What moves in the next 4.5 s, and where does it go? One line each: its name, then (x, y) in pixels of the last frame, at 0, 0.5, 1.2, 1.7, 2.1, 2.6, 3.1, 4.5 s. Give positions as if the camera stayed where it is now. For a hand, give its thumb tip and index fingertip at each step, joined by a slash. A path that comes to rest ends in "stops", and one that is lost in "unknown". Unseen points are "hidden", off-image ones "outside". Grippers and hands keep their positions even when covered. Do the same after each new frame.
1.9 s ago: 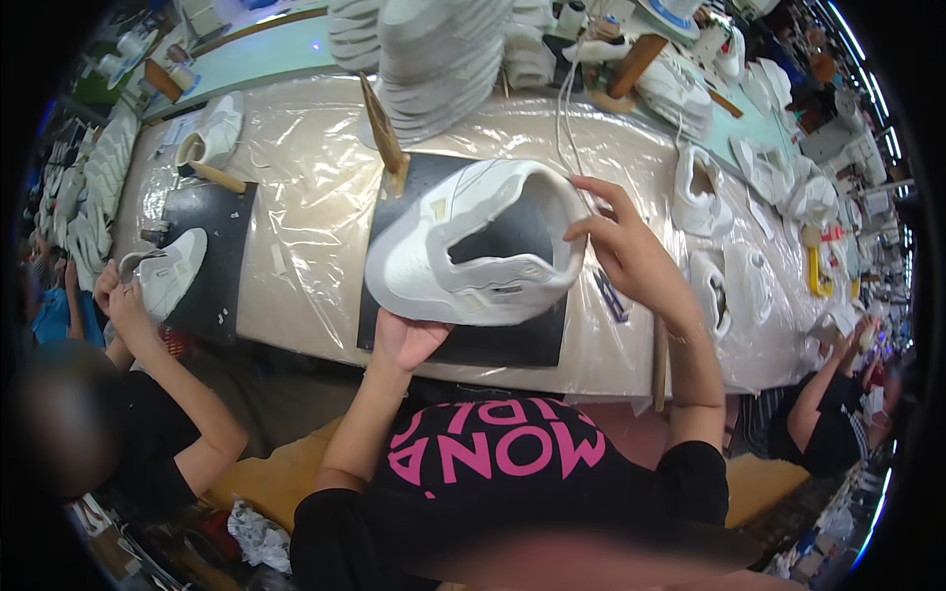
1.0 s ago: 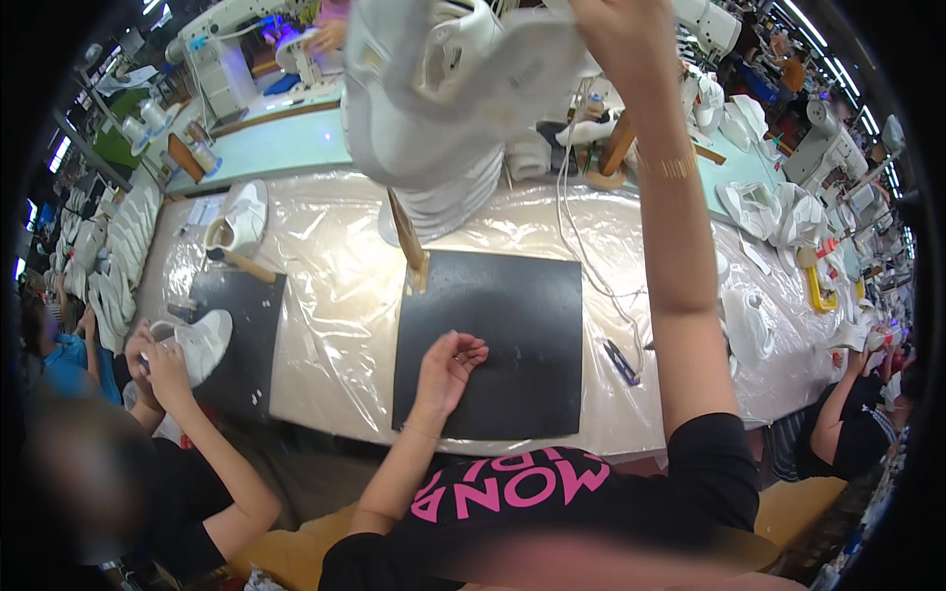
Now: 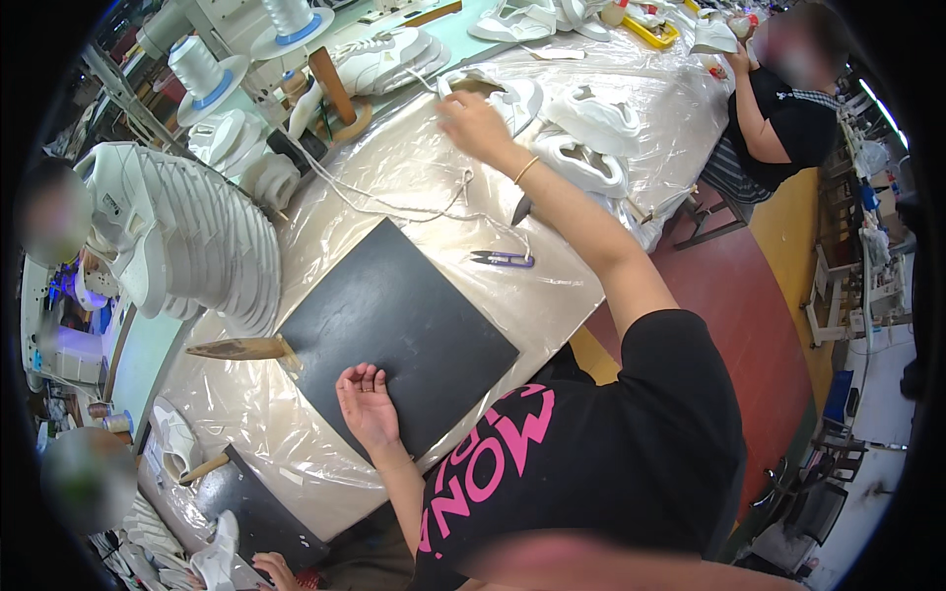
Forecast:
white sneaker upper with navy heel patch: (497, 100) (413, 104) (294, 460) (299, 483) (302, 480) (316, 466) (278, 448) (283, 427)
left hand: (343, 384)/(349, 371) (354, 373)/(370, 353) (356, 482)/(249, 414) (322, 401)/(266, 383) (318, 389)/(253, 401) (312, 390)/(256, 396) (283, 438)/(241, 411) (268, 465)/(257, 415)
right hand: (437, 127)/(437, 108) (438, 91)/(433, 67) (377, 423)/(335, 419) (357, 464)/(306, 460) (356, 455)/(346, 461) (436, 498)/(413, 512) (352, 425)/(301, 410) (330, 324)/(322, 317)

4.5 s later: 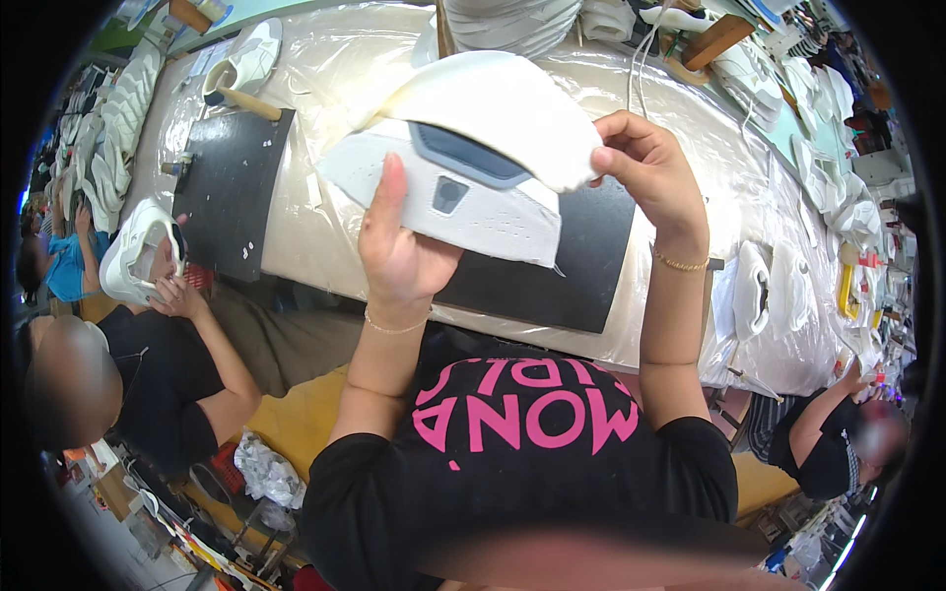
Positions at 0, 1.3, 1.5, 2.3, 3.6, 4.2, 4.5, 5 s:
white sneaker upper with navy heel patch: (466, 160) (478, 240) (468, 249) (360, 49) (397, 42) (394, 43) (396, 53) (429, 37)
left hand: (377, 165)/(432, 117) (539, 323)/(529, 269) (499, 286)/(500, 228) (351, 30)/(364, 26) (378, 36)/(400, 24) (340, 32)/(378, 23) (463, 130)/(439, 96) (419, 24)/(416, 17)
right hand: (591, 155)/(580, 139) (526, 240)/(545, 221) (521, 269)/(536, 250) (417, 23)/(421, 44) (468, 17)/(461, 35) (466, 42)/(471, 61) (486, 42)/(503, 51) outside/(510, 4)

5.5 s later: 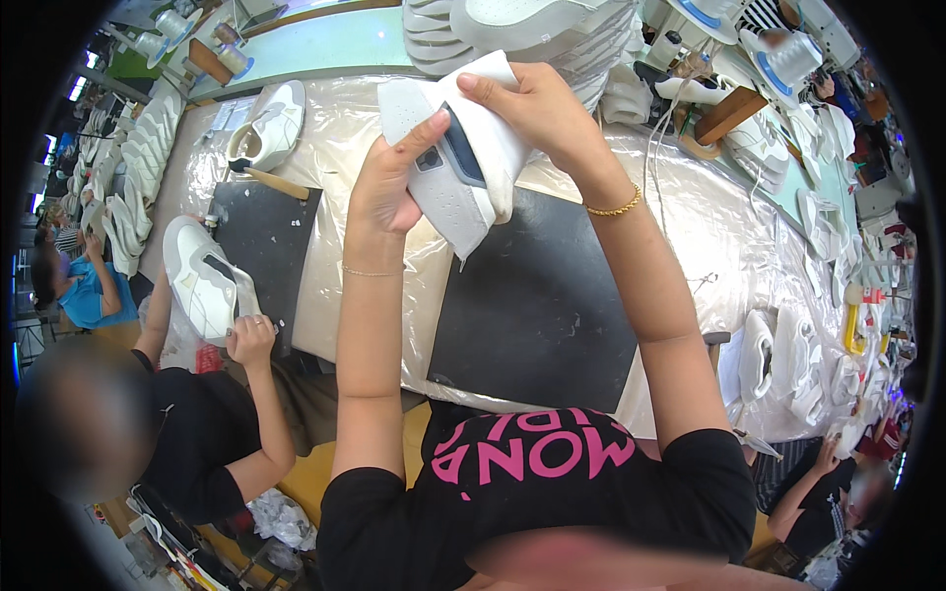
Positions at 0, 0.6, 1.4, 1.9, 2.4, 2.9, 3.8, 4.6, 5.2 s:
white sneaker upper with navy heel patch: (451, 151) (455, 162) (459, 166) (456, 157) (469, 166) (460, 145) (465, 166) (450, 157) (457, 159)
left hand: (441, 115)/(446, 101) (458, 130)/(462, 111) (454, 127)/(461, 115) (464, 133)/(461, 114) (455, 120)/(469, 115) (453, 112)/(458, 99) (438, 119)/(459, 107) (458, 133)/(452, 116) (471, 126)/(464, 110)
right hand: (454, 82)/(462, 94) (464, 85)/(475, 98) (464, 93)/(461, 115) (472, 88)/(467, 106) (481, 93)/(476, 118) (464, 72)/(469, 89) (454, 93)/(466, 114) (448, 83)/(457, 99) (460, 87)/(469, 102)

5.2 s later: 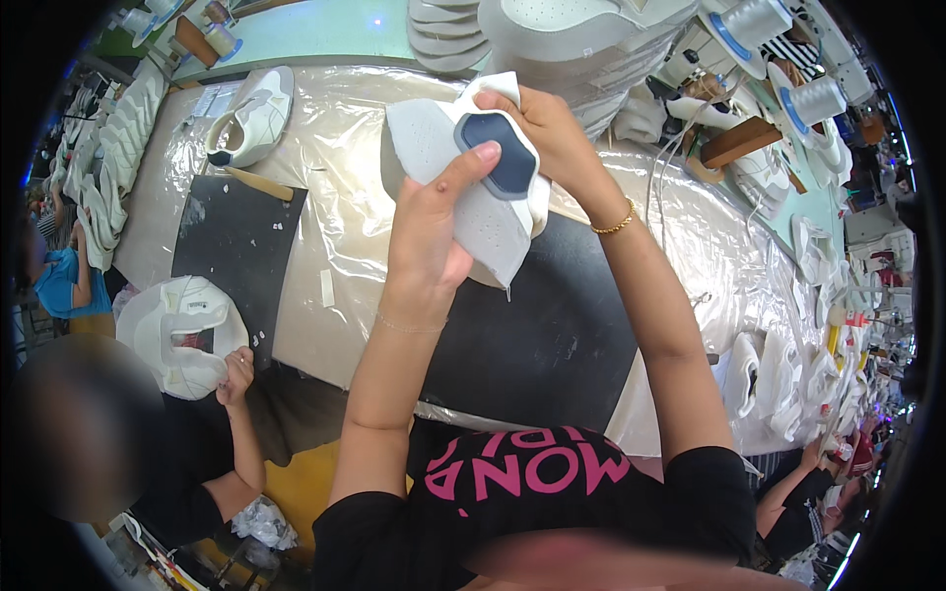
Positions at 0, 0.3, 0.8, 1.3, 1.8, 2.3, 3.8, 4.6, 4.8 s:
white sneaker upper with navy heel patch: (469, 174) (473, 178) (473, 180) (476, 171) (469, 166) (466, 165) (475, 155) (483, 168) (481, 174)
left hand: (496, 144)/(483, 121) (493, 152)/(489, 130) (497, 154)/(492, 133) (479, 133)/(485, 117) (463, 126)/(469, 110) (457, 120)/(467, 106) (487, 249)/(484, 190) (510, 263)/(504, 199) (520, 272)/(523, 210)
right hand: (478, 93)/(481, 108) (482, 98)/(485, 121) (486, 106)/(477, 115) (484, 92)/(479, 98) (466, 95)/(457, 102) (466, 88)/(462, 96) (509, 85)/(490, 119) (572, 156)/(575, 124) (559, 207)/(532, 181)

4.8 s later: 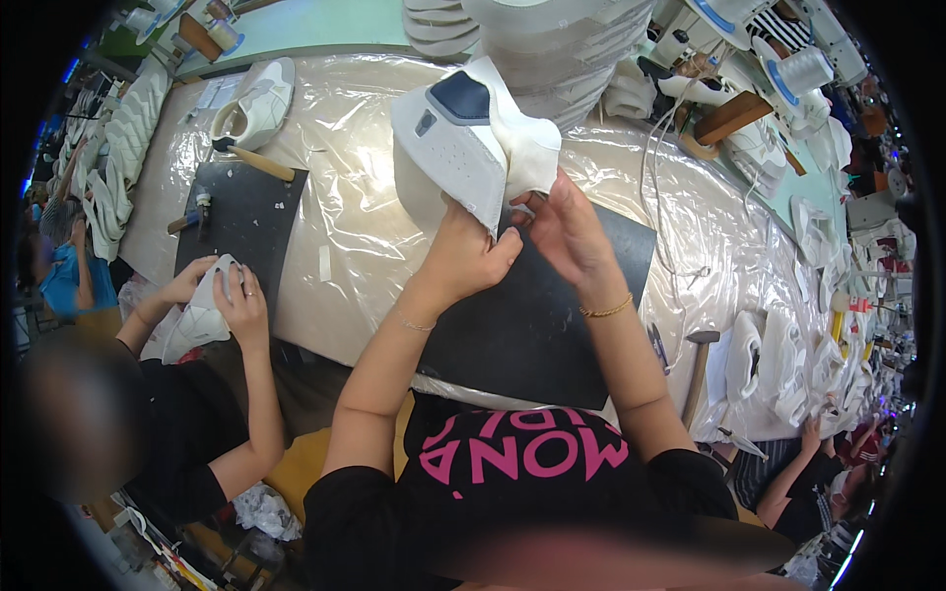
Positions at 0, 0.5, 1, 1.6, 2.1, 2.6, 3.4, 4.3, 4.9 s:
white sneaker upper with navy heel patch: (470, 145) (478, 148) (475, 144) (432, 121) (437, 137) (442, 159) (444, 156) (440, 160) (429, 144)
left hand: (511, 239)/(513, 179) (530, 233)/(517, 181) (534, 228)/(526, 181) (400, 76)/(428, 77) (386, 70)/(434, 72) (386, 88)/(449, 80) (388, 100)/(445, 89) (378, 96)/(439, 87) (326, 105)/(392, 72)
right hand: (545, 171)/(521, 152) (553, 168)/(555, 159) (536, 175)/(541, 155) outside/(495, 1) (470, 1)/(478, 2) (455, 46)/(464, 47) (456, 39)/(468, 42) (459, 33)/(472, 35) outside

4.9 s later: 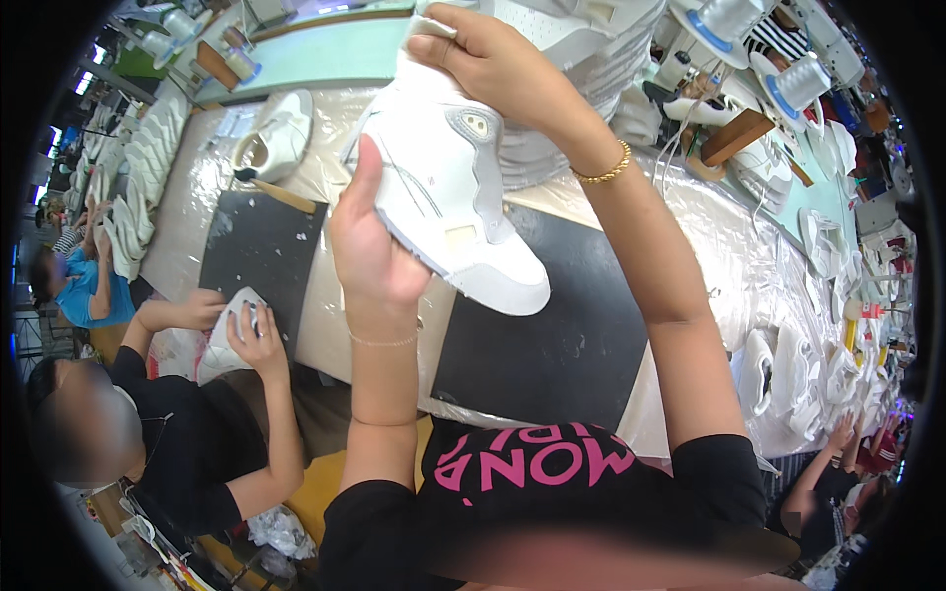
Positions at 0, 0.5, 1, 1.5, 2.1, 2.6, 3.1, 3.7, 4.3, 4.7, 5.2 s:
white and grey sneaker upper: (554, 18) (554, 18) (554, 18) outside (563, 1) outside stops
white sneaker upper with navy heel patch: (443, 185) (433, 322) (564, 320) (547, 314) (551, 297) (602, 323) (599, 309) (593, 321) (592, 292) (586, 308) (582, 322)
left hand: (345, 149)/(406, 115) (258, 301)/(364, 211) (483, 294)/(525, 245) (507, 339)/(533, 286) (492, 312)/(537, 264) (594, 364)/(598, 297) (602, 352)/(603, 290) (510, 296)/(586, 262) (594, 320)/(604, 285) (574, 312)/(588, 288) (539, 321)/(563, 273)
right hand: (404, 42)/(419, 40) (343, 105)/(369, 109) (663, 332)/(635, 319) outside outside (635, 291)/(639, 286) (625, 283)/(628, 267) (625, 314)/(635, 295) (648, 304)/(656, 286) (697, 309)/(644, 275) (678, 319)/(635, 294)

